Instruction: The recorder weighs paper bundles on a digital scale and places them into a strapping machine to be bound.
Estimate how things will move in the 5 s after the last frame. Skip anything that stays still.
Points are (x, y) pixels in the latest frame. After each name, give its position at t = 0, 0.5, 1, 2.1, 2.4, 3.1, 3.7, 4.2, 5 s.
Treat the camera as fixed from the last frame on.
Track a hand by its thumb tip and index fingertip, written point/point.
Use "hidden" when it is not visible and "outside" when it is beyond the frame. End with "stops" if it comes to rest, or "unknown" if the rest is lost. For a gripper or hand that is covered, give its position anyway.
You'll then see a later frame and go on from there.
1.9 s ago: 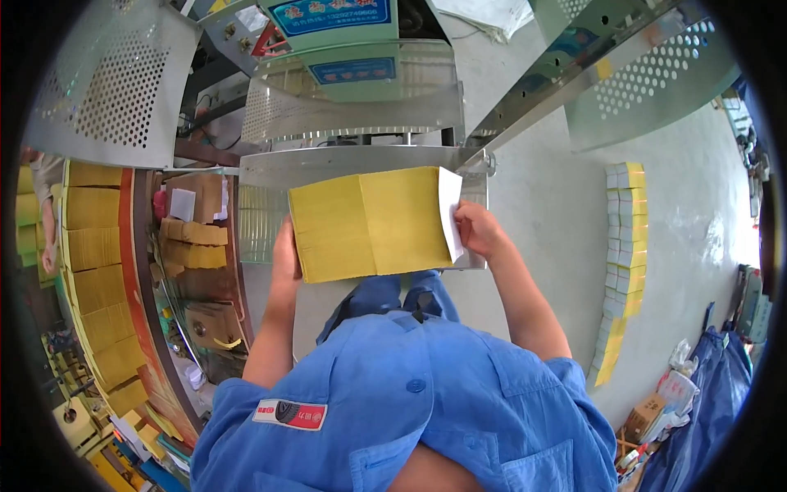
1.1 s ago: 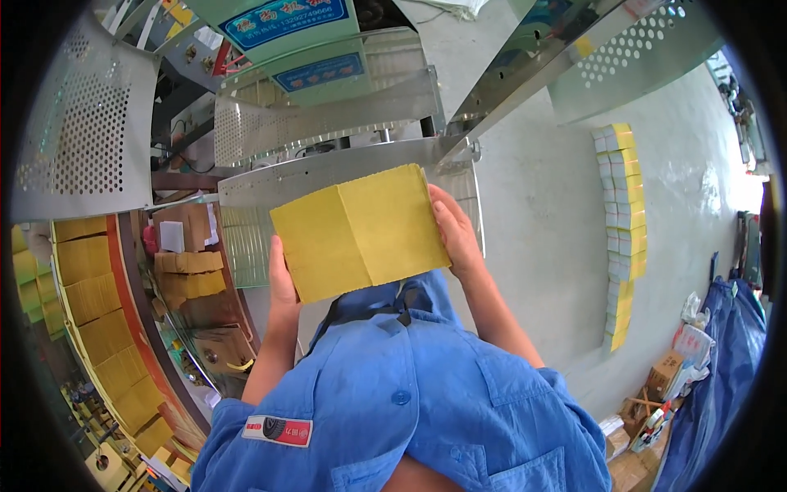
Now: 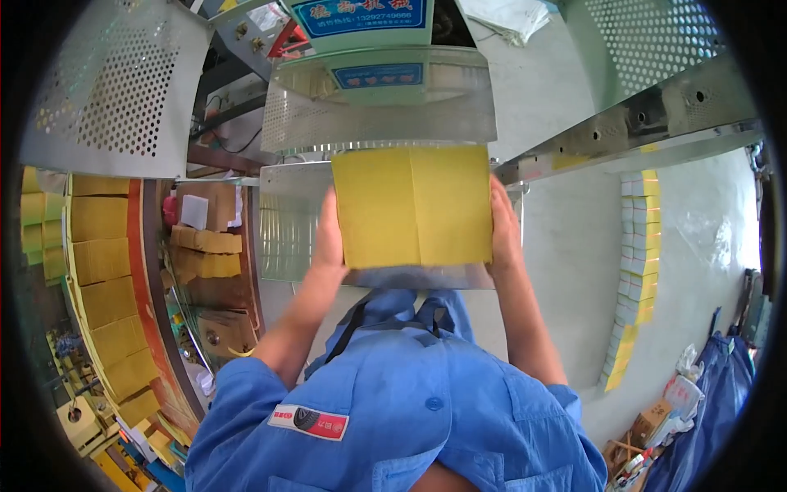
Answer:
yellow paper bundle: (413, 207) (418, 154) (416, 148) (418, 143) (413, 158) (367, 236) (371, 231) (355, 215) (449, 286)
left hand: (333, 188)/(363, 182) (346, 137)/(365, 131) (354, 148)/(364, 135) (366, 137)/(375, 129) (355, 154)/(368, 142) (302, 237)/(303, 232) (303, 235)/(300, 231) (282, 209)/(303, 202) (429, 276)/(433, 261)
right hand: (495, 191)/(480, 173) (497, 154)/(484, 143) (489, 145)/(475, 129) (480, 150)/(483, 134) (473, 162)/(471, 146) (436, 237)/(433, 231) (440, 233)/(436, 229) (432, 226)/(423, 203) (500, 324)/(496, 307)

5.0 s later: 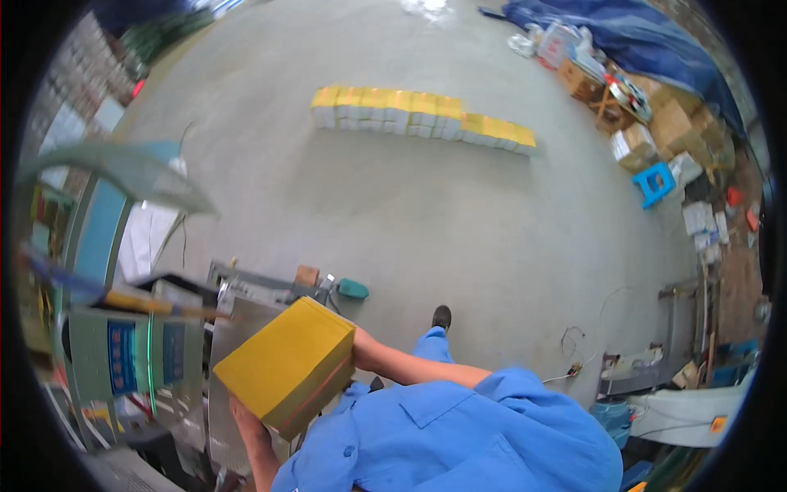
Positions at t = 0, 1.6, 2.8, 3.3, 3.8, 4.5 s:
yellow paper bundle: (288, 367) (487, 128) (466, 116) (469, 122) stops
left hand: (247, 391)/(250, 380) (470, 130)/(473, 135) (475, 156)/(469, 169) (474, 140)/(467, 157) (466, 127)/(463, 136) (462, 133)/(462, 143)
right hand: (328, 327)/(315, 327) (496, 106)/(492, 113) (471, 124)/(463, 120) (471, 108)/(468, 104) (467, 116)/(464, 116) (467, 118)/(465, 113)

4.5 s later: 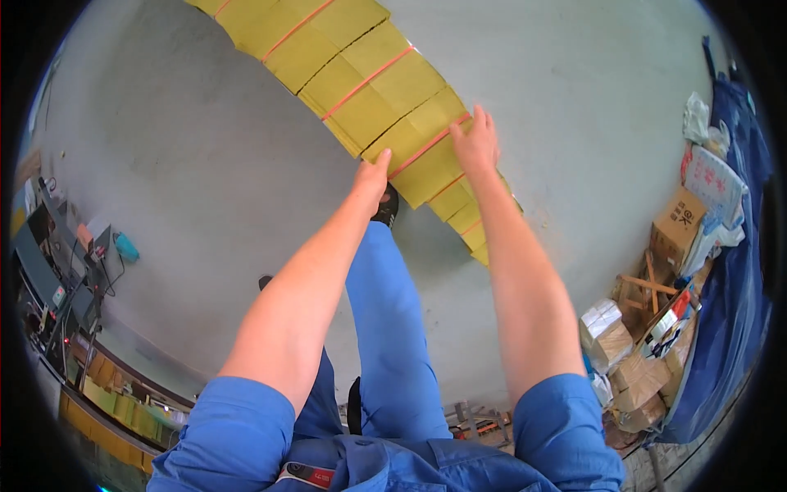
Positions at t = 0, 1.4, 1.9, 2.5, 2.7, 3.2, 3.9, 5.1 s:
right hand: (448, 134)/(469, 112) (158, 356)/(164, 348) (139, 347)/(140, 342) (164, 455)/(168, 453) (165, 465)/(168, 465) (170, 472)/(173, 472) (180, 478)/(182, 478) (180, 477)/(182, 477)

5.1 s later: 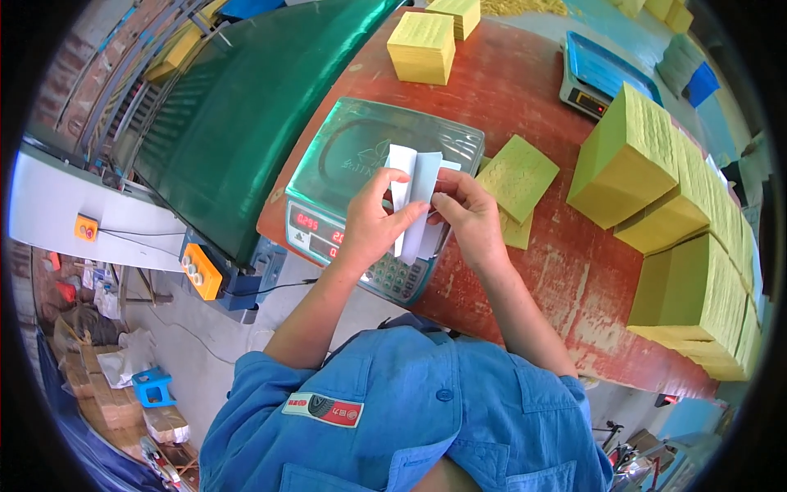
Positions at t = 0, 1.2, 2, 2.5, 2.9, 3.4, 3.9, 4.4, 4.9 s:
yellow paper bundle: (679, 289) (679, 289) (679, 289) (679, 289) (679, 289) (667, 301) (657, 321) (643, 377) (598, 414)
white paper sheet: (400, 184) (402, 196) (700, 256) (687, 252) (688, 257) (687, 268) (676, 292) (652, 361) hidden
white paper sheet: (422, 203) (536, 238) (595, 346) (596, 347) (594, 351) (605, 355) (603, 389) (592, 385) (568, 481)
left hand: (426, 209)/(407, 183) (366, 210)/(342, 147) (715, 244)/(705, 206) (699, 248)/(697, 205) (701, 242)/(706, 216) (709, 263)/(707, 247) (700, 290)/(699, 275) (674, 360)/(687, 343) (618, 406)/(624, 398)
right hand: (436, 198)/(433, 177) (566, 247)/(564, 264) (608, 344)/(611, 344) (607, 344)/(610, 345) (606, 347)/(609, 347) (613, 355)/(617, 356) (614, 394)/(612, 391) (593, 393)/(594, 382) (570, 491)/(576, 479)

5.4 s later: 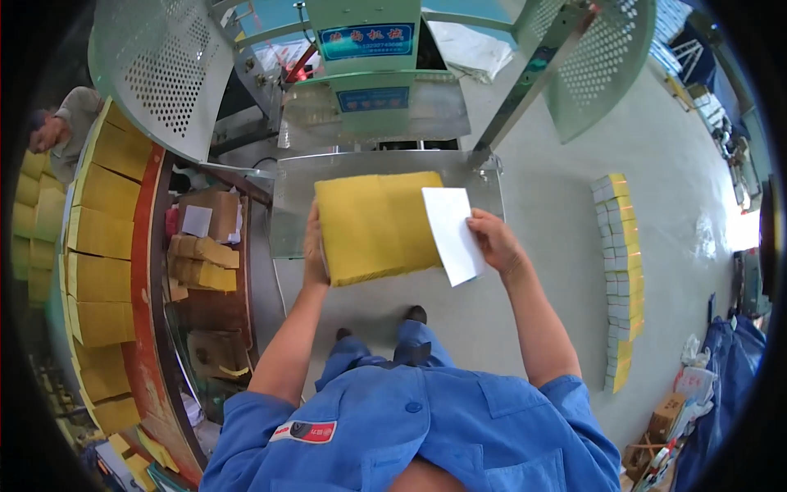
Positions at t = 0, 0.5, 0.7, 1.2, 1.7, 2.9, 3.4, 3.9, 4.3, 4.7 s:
yellow paper bundle: (376, 226) (394, 221) (391, 223) (388, 218) (393, 219) (403, 145) (405, 141) (410, 140) (410, 139) (376, 190)
white paper sheet: (454, 234) (461, 215) (463, 225) hidden hidden hidden hidden hidden hidden hidden
left hand: (319, 225)/(325, 203) (334, 212)/(339, 198) (323, 213)/(332, 204) (313, 212)/(338, 210) (318, 214)/(342, 212) (353, 134)/(361, 131) (366, 133)/(371, 130) (371, 131)/(377, 134) (369, 131)/(376, 131) (328, 188)/(331, 192)
right hand: (466, 224)/(451, 220) (462, 206)/(447, 201) (457, 204)/(449, 193) (458, 196)/(446, 191) (458, 195)/(449, 185) (464, 136)/(452, 133) (464, 133)/(450, 131) (461, 138)/(452, 138) (462, 137)/(453, 135) (438, 185)/(436, 181)

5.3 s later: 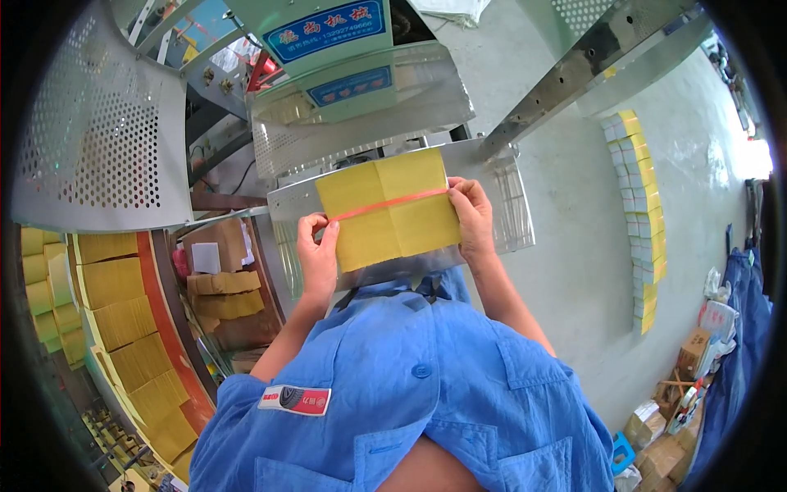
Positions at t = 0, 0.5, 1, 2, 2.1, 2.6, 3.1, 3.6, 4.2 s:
yellow paper bundle: (389, 209) (390, 208) (375, 210) (669, 329) (672, 326) (682, 322) (673, 316) (655, 302) (654, 291)
left hand: (332, 223)/(327, 223) (318, 208)/(335, 202) (361, 221)/(359, 210) (686, 311)/(682, 299) (690, 309)/(685, 298) (695, 299)/(690, 293) (671, 299)/(669, 306) (651, 296)/(648, 300) (644, 291)/(633, 294)
right hand: (454, 191)/(450, 188) (463, 187)/(453, 171) (454, 197)/(448, 180) (647, 346)/(650, 339) (651, 344)/(654, 337) (673, 340)/(670, 332) (679, 320)/(673, 317) (663, 293)/(657, 295) (664, 294)/(662, 291)

